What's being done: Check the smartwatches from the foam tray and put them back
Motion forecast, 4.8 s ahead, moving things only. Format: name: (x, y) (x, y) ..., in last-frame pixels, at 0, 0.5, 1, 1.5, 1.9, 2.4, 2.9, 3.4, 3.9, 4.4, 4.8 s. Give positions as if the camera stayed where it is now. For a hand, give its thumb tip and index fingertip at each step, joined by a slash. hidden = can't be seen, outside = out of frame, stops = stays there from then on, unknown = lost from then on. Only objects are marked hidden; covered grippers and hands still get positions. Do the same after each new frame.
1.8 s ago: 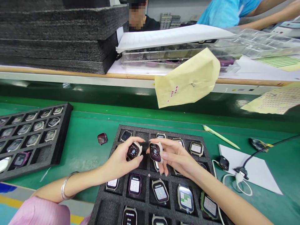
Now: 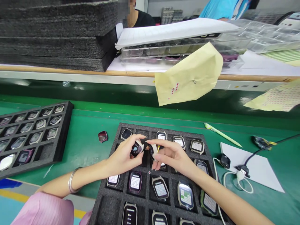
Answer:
silver smartwatch: (137, 148) (137, 147) (136, 148) (136, 147) (134, 142) (132, 142) (132, 145) (132, 144) (132, 148) (132, 165) (118, 142)
silver smartwatch with dangling yellow battery: (153, 151) (152, 151) (152, 150) (153, 150) (152, 147) (157, 145) (155, 147) (153, 134) (145, 132) stops
silver smartwatch: (126, 134) (126, 134) (126, 134) (126, 134) (126, 134) (126, 134) (126, 134) (126, 134) (126, 134) (123, 134) (140, 129)
left hand: (141, 152)/(146, 138) (140, 150)/(145, 137) (140, 151)/(145, 138) (140, 150)/(146, 137) (143, 150)/(142, 132) (132, 146)/(136, 135) (133, 150)/(137, 137) (135, 146)/(137, 136) (138, 152)/(140, 138) (135, 176)/(140, 159) (124, 143)/(125, 132)
right hand: (154, 156)/(146, 142) (153, 156)/(145, 142) (153, 155)/(145, 141) (154, 154)/(147, 140) (155, 150)/(147, 135) (157, 144)/(150, 132) (153, 147)/(149, 135) (150, 143)/(147, 123) (144, 138)/(141, 127) (121, 135)/(122, 132) (136, 129)/(136, 127)

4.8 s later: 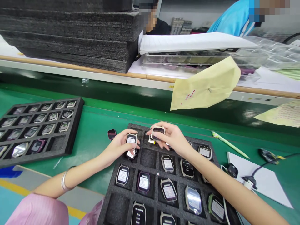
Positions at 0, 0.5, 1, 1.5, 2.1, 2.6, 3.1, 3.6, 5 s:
silver smartwatch: (132, 141) (139, 129) (139, 128) (140, 129) (143, 130) stops
silver smartwatch: (158, 131) (175, 144) (178, 140) (181, 144) (180, 142) (180, 143) (179, 143) (180, 143) (174, 146)
left hand: (139, 143)/(138, 132) (145, 129)/(144, 122) (145, 127)/(143, 123) (145, 129)/(145, 124) (144, 128)/(147, 126) (144, 128)/(147, 124) stops
right hand: (151, 131)/(150, 129) (176, 146)/(166, 132) (181, 140)/(169, 129) (182, 145)/(170, 134) (182, 144)/(171, 131) (182, 144)/(170, 133) (181, 143)/(170, 132) (181, 144)/(171, 132) (174, 145)/(164, 135)

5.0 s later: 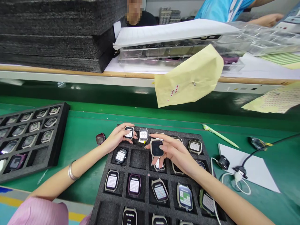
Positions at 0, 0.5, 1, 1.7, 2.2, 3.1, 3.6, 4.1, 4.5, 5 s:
right hand: (159, 146)/(151, 134) (159, 147)/(150, 134) (163, 149)/(153, 136) (163, 152)/(152, 140) (163, 152)/(152, 140) (164, 151)/(152, 139) (163, 149)/(153, 138) (163, 148)/(153, 138) (162, 144)/(151, 134) (161, 147)/(151, 133)

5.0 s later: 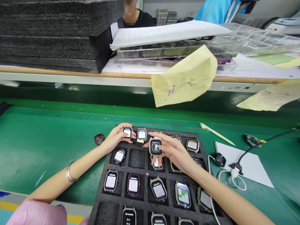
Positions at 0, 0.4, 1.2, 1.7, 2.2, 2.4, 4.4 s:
silver smartwatch: (127, 132) (127, 132) (139, 148) (139, 151) (139, 152) (141, 157) hidden
silver smartwatch: (156, 147) (156, 149) (170, 159) (169, 166) (171, 164) (171, 164) hidden
left hand: (130, 134)/(132, 126) (130, 135)/(133, 126) (141, 152)/(147, 138) (141, 156)/(146, 140) (142, 159)/(147, 142) (145, 161)/(151, 147) unknown
right hand: (159, 146)/(149, 133) (155, 149)/(149, 134) (166, 162)/(159, 139) (170, 167)/(161, 143) (174, 161)/(162, 144) (170, 161)/(161, 142) unknown

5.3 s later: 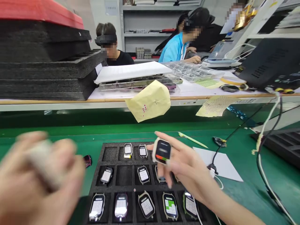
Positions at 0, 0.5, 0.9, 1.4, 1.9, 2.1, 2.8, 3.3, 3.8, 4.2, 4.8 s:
silver smartwatch: hidden (126, 158) (130, 160) (126, 157) (124, 157) (123, 157) (109, 150) (111, 150) hidden hidden hidden
silver smartwatch: (162, 151) (150, 152) (151, 155) (147, 158) (148, 161) (144, 159) (122, 166) (123, 174) stops
silver smartwatch: (143, 151) (143, 151) (143, 151) (143, 151) (143, 151) (143, 151) (143, 151) (143, 151) (140, 152) (141, 145) (145, 144)
right hand: (168, 161)/(160, 133) (151, 157)/(147, 135) (149, 154)/(145, 138) (149, 163)/(143, 140) (149, 162)/(142, 142) (144, 168)/(139, 142) (123, 175)/(117, 160) (145, 154)/(140, 144) (143, 157)/(140, 148) (142, 151)/(139, 142) (142, 152)/(140, 135)

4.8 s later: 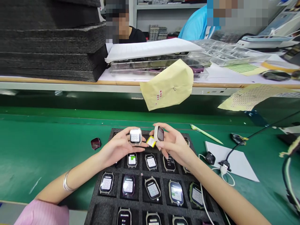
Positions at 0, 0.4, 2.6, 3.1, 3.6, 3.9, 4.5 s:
silver smartwatch with dangling yellow battery: (135, 136) (134, 139) hidden hidden (111, 140) (139, 143) (137, 142)
silver smartwatch: (159, 134) (155, 140) hidden hidden (170, 134) (165, 137) (164, 144)

